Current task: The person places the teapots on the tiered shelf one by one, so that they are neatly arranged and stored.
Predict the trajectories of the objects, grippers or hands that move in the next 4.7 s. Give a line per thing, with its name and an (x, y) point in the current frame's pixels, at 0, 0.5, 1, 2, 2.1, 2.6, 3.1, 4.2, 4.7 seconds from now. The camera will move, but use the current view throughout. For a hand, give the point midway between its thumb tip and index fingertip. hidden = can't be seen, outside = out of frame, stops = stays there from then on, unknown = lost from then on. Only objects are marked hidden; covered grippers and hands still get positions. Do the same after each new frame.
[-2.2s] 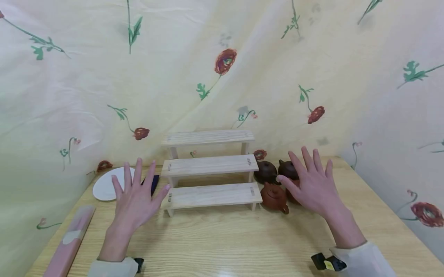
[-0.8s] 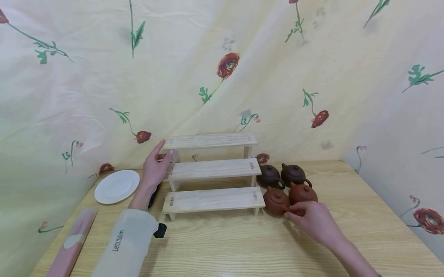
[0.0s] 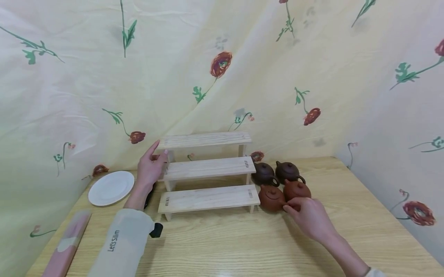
reddish-brown clay teapot: (271, 199) (276, 195) (279, 183) (236, 159) (232, 157) (223, 152) (214, 145) (193, 137) (181, 134)
right hand: (291, 208) (300, 202) (305, 189) (261, 159) (258, 157) (248, 151) (239, 143) (218, 131) (205, 128)

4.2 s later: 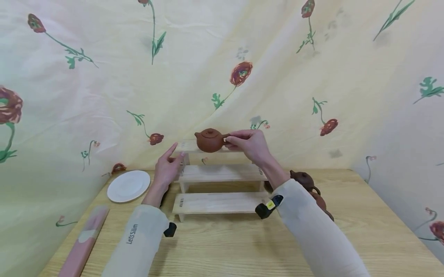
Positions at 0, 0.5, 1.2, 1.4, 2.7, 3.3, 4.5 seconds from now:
reddish-brown clay teapot: (210, 141) (198, 138) (192, 138) stops
right hand: (234, 137) (221, 133) (214, 133) (212, 133) (220, 130) (268, 123) (331, 192)

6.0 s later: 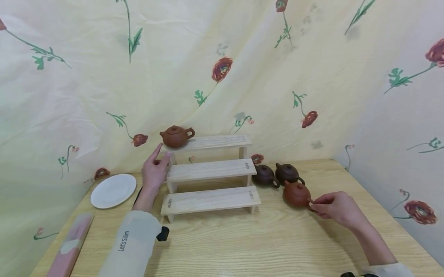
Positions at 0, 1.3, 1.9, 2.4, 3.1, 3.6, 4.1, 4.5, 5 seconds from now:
reddish-brown clay teapot: (297, 195) (297, 187) (289, 169) (279, 158) (265, 140) (255, 135) (237, 129) (226, 131) (225, 132)
right hand: (319, 206) (322, 196) (314, 174) (305, 160) (294, 142) (282, 134) (262, 126) (251, 127) (249, 128)

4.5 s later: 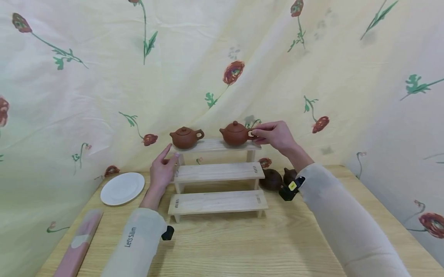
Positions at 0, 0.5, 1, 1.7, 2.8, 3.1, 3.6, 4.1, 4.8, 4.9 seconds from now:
left hand: (181, 147) (181, 147) (181, 148) (181, 148) (180, 148) (177, 152) (179, 174) stops
right hand: (261, 131) (258, 131) (257, 132) (257, 131) (260, 129) (273, 123) (292, 145) (299, 175) (294, 183) (293, 184)

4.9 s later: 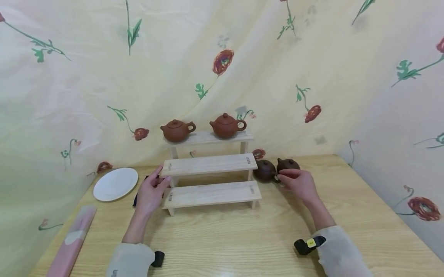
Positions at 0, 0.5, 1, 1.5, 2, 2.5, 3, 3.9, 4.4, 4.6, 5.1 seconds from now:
dark brown clay teapot: (264, 171) (264, 170) (264, 170) (264, 169) (271, 160) (271, 157) (260, 151) (215, 148) (201, 152) (198, 153) (190, 155)
right hand: (286, 174) (284, 178) (284, 178) (284, 177) (293, 169) (296, 163) (287, 155) (242, 147) (226, 149) (223, 151) (214, 153)

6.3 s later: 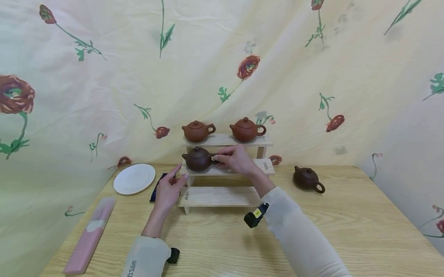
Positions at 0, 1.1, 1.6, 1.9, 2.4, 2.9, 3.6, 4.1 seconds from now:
right hand: (221, 158) (220, 158) (222, 157) (234, 151) (271, 147) (309, 164) (330, 176) (332, 182)

